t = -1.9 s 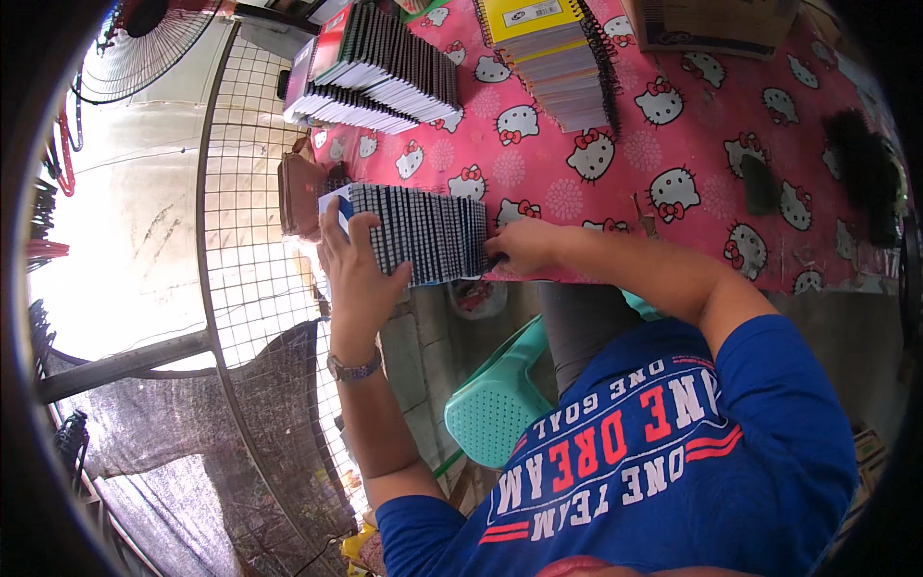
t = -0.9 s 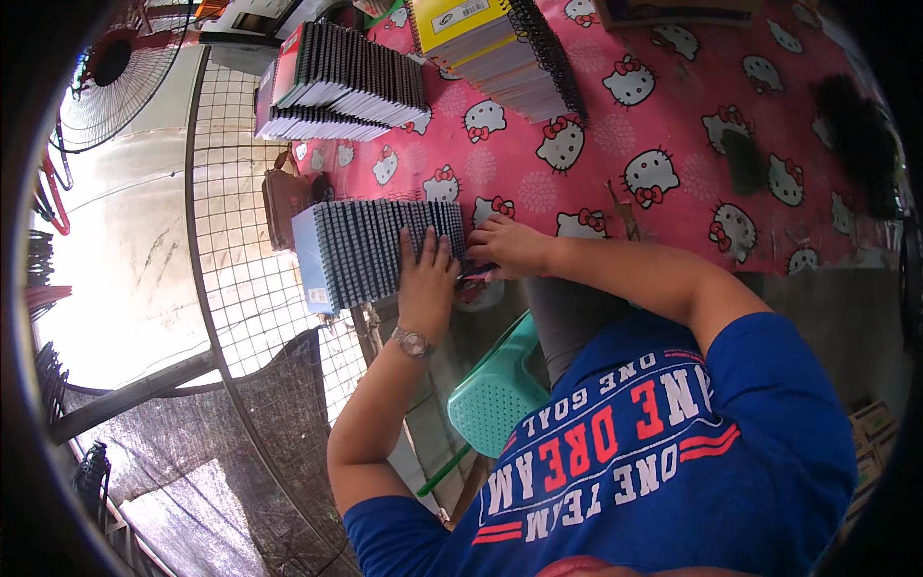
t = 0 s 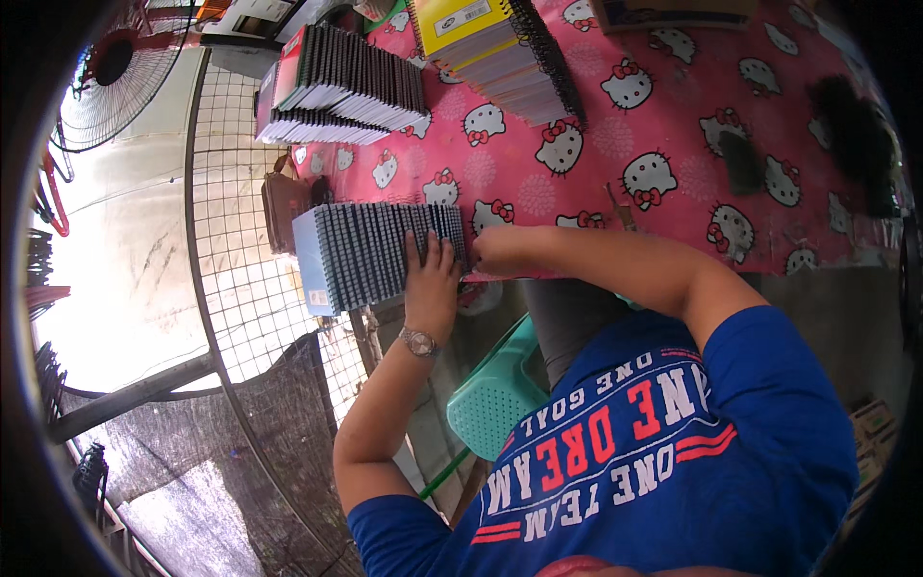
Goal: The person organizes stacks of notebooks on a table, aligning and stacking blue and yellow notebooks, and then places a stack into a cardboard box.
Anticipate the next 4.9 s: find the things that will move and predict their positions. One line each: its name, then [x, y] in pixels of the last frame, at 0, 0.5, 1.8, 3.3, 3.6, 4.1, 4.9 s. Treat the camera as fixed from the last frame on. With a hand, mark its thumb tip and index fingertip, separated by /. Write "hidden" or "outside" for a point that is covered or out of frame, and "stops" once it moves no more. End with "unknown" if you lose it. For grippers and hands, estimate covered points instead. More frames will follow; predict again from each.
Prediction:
stack of blue spiral notebooks: [375, 254] [375, 254] [375, 254] [374, 253] [384, 255] [386, 257] [408, 242]
blue-handled cutting pliers: [479, 272] [480, 272] [476, 267] [491, 220] [491, 220] [466, 248] [536, 249]
left hand: [455, 280]/[454, 259] [457, 282]/[457, 257] [461, 280]/[466, 256] [392, 268]/[410, 243] [423, 281]/[434, 251] [367, 287]/[374, 260] [466, 289]/[465, 278]
right hand: [485, 276]/[479, 265] [491, 282]/[478, 260] [489, 275]/[481, 260] [445, 241]/[448, 223] [439, 213]/[439, 214] [503, 236]/[493, 209] [569, 232]/[556, 191]

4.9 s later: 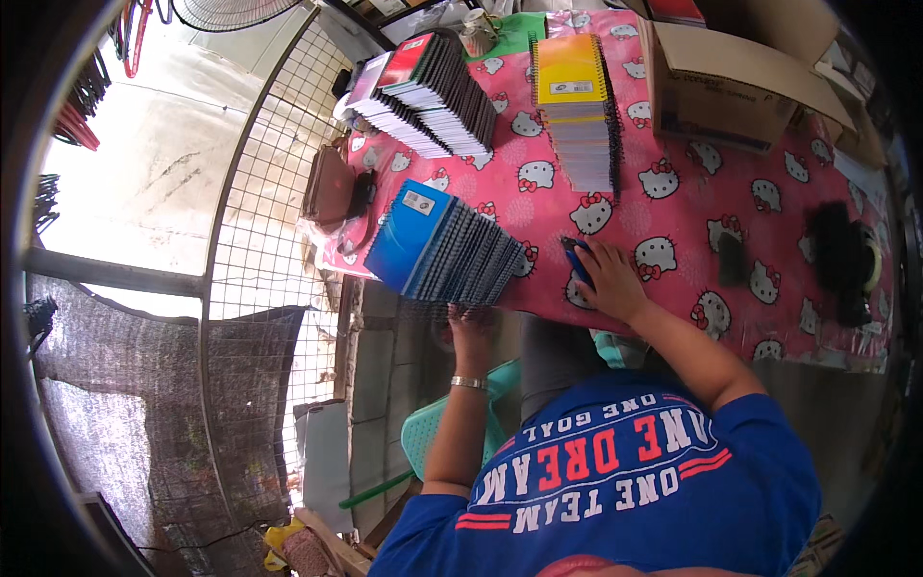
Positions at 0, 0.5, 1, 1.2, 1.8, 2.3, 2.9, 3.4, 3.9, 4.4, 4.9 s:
stack of blue spiral notebooks: [440, 248] [451, 230] [450, 232] [450, 235] [443, 231] stops
blue-handled cutting pliers: [577, 261] [640, 247] [640, 247] [640, 247] [589, 253] [540, 223] [473, 263] [458, 269] [469, 268] [473, 270] [477, 273]
left hand: [473, 309]/[474, 299] [373, 284]/[392, 260] [355, 195]/[409, 207] [385, 215]/[403, 216] [362, 289]/[364, 287] [477, 281]/[466, 295] [445, 289]/[433, 289] [435, 289]/[435, 289] [450, 292]/[444, 285] stops
right hand: [580, 284]/[581, 247] [561, 258]/[565, 219] [420, 207]/[475, 214] [412, 216]/[479, 212] [596, 277]/[593, 234] [542, 245]/[531, 216] [497, 242]/[474, 233] [490, 249]/[487, 245] stops

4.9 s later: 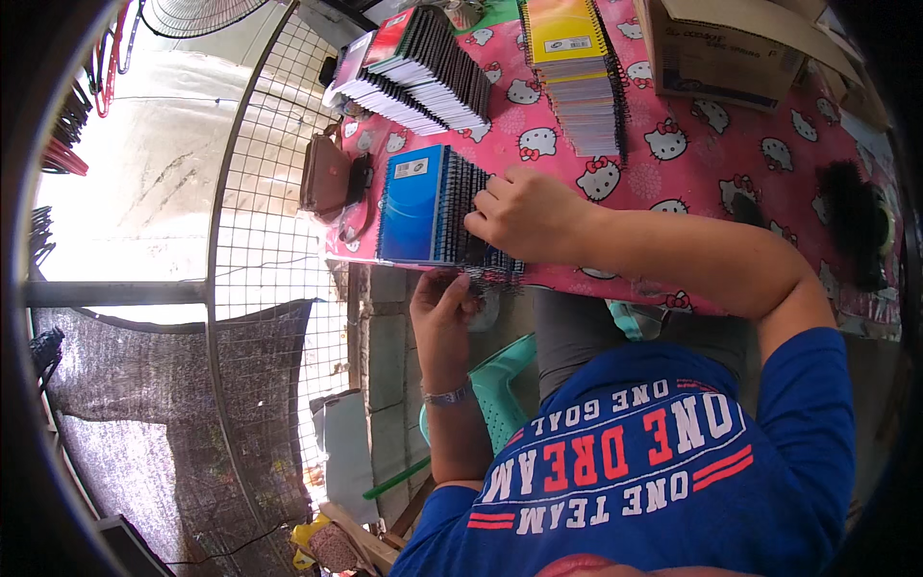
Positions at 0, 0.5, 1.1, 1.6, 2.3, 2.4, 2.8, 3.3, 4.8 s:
blue-handled cutting pliers: [477, 251] [482, 253] [489, 252] [493, 254] [499, 249] [498, 254] [503, 249] [502, 255] [512, 254]
bunch of black spiral wire clippings: hidden hidden [449, 287] [454, 284] [459, 284] [458, 284] [461, 284] [462, 284] [469, 282]
left hand: [458, 275]/[452, 270] [460, 275]/[456, 269] [467, 278]/[462, 273] [475, 280]/[467, 276] [481, 279]/[474, 274] [479, 280]/[472, 276] [479, 278]/[468, 274] [487, 280]/[473, 276] [495, 275]/[481, 272]
right hand: [494, 227]/[493, 222] [500, 230]/[499, 223] [507, 235]/[509, 229] [513, 237]/[516, 231] [508, 228]/[503, 217] [513, 239]/[513, 229] [513, 229]/[511, 220] [518, 244]/[520, 238] [526, 243]/[528, 237]

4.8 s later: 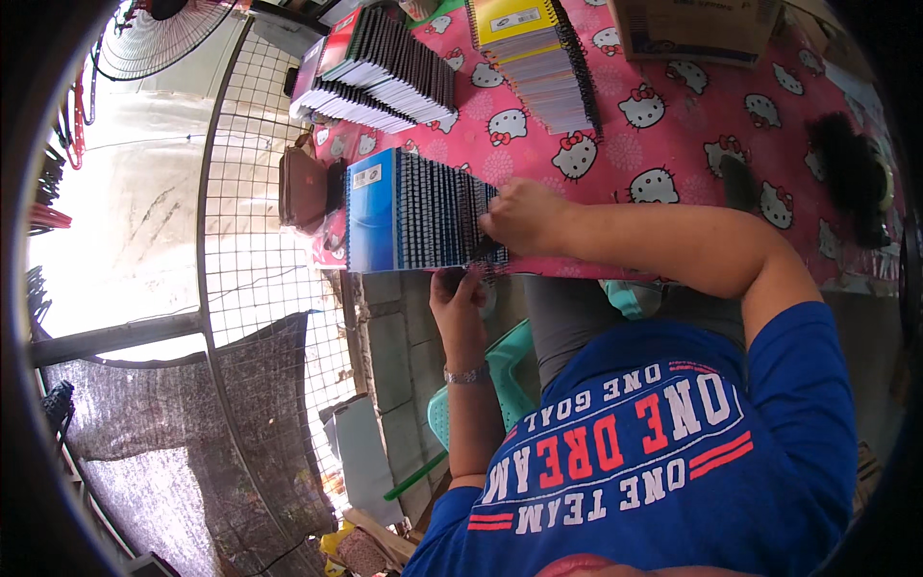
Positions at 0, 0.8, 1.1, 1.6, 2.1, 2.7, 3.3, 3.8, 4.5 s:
blue-handled cutting pliers: [487, 248] [489, 250] [498, 241] [500, 247] [499, 252] [503, 255] [514, 246] [510, 249] [506, 258]
bunch of black spiral wire clippings: [451, 280] [459, 280] [458, 280] [462, 283] [468, 281] [469, 280] [469, 281] [468, 283] [481, 277]
left hand: [477, 269]/[462, 268] [478, 271]/[464, 269] [476, 272]/[461, 270] [480, 272]/[464, 271] [491, 271]/[471, 267] [489, 269]/[473, 266] [491, 274]/[474, 269] [488, 275]/[471, 270] [502, 271]/[482, 265]
right hand: [505, 232]/[506, 226] [499, 234]/[503, 226] [506, 223]/[508, 215] [511, 226]/[510, 219] [511, 233]/[509, 226] [517, 242]/[519, 238] [527, 232]/[530, 230] [524, 235]/[527, 233] [518, 240]/[520, 236]

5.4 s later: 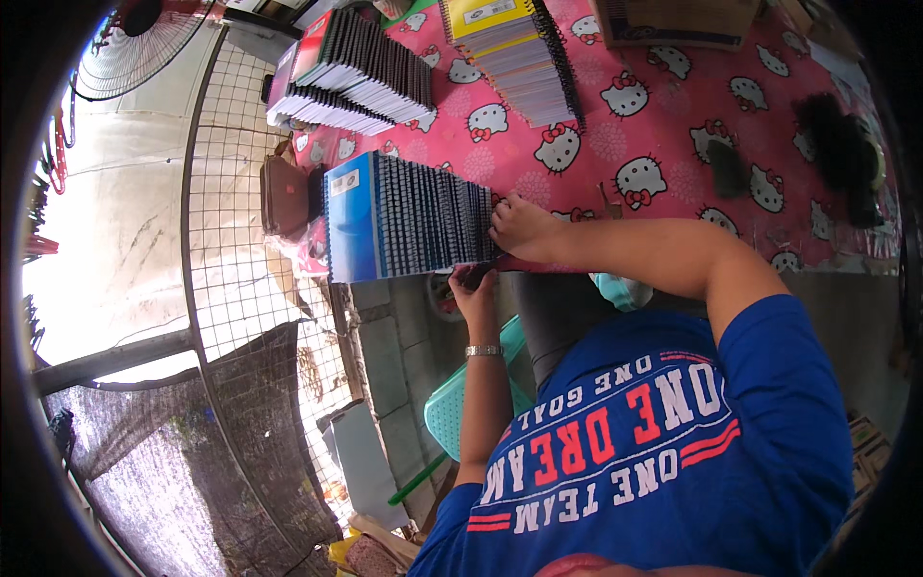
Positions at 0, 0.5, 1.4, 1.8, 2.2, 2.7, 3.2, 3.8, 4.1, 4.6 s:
blue-handled cutting pliers: [496, 257] [492, 263] [504, 249] [554, 236] [555, 229] [547, 234] [447, 258] [442, 268] [445, 278] [457, 261]
bunch of black spiral wire clippings: [472, 277] [472, 278] [477, 278] [485, 290] hidden hidden hidden hidden hidden hidden
left hand: [492, 270]/[468, 265] [489, 271]/[470, 267] [493, 272]/[475, 268] [490, 290]/[478, 281] [442, 310]/[440, 308] [382, 326]/[391, 326] [361, 214]/[338, 204] [402, 219]/[374, 196] [406, 227]/[374, 197] [400, 241]/[371, 196]
right hand: [506, 237]/[505, 227] [513, 246]/[518, 243] [515, 236]/[517, 231] [559, 244]/[544, 220] [565, 241]/[550, 214] [558, 244]/[541, 216] [463, 275]/[433, 230] [454, 281]/[431, 244] [452, 294]/[447, 288] [454, 286]/[453, 273]

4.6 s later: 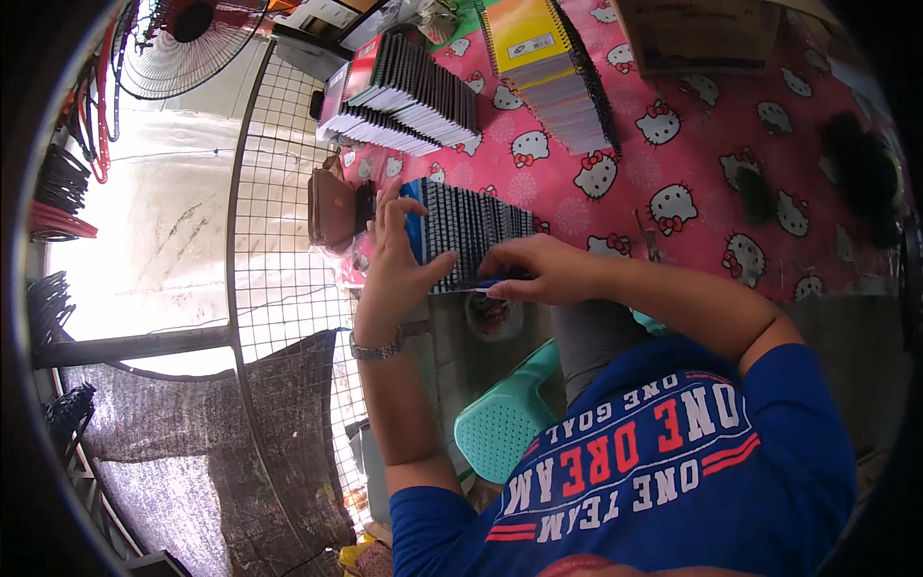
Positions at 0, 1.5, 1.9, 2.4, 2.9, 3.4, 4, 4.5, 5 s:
blue-handled cutting pliers: [499, 278] [501, 282] [512, 270] [511, 275] [517, 277] [513, 278] [524, 268] stops
right hand: [496, 301]/[495, 289] [507, 304]/[504, 289] [509, 288]/[501, 262] [517, 288]/[506, 268] [524, 294]/[515, 279] [528, 302]/[521, 288] [529, 283]/[518, 256] [532, 278]/[521, 256] [531, 281]/[524, 260]

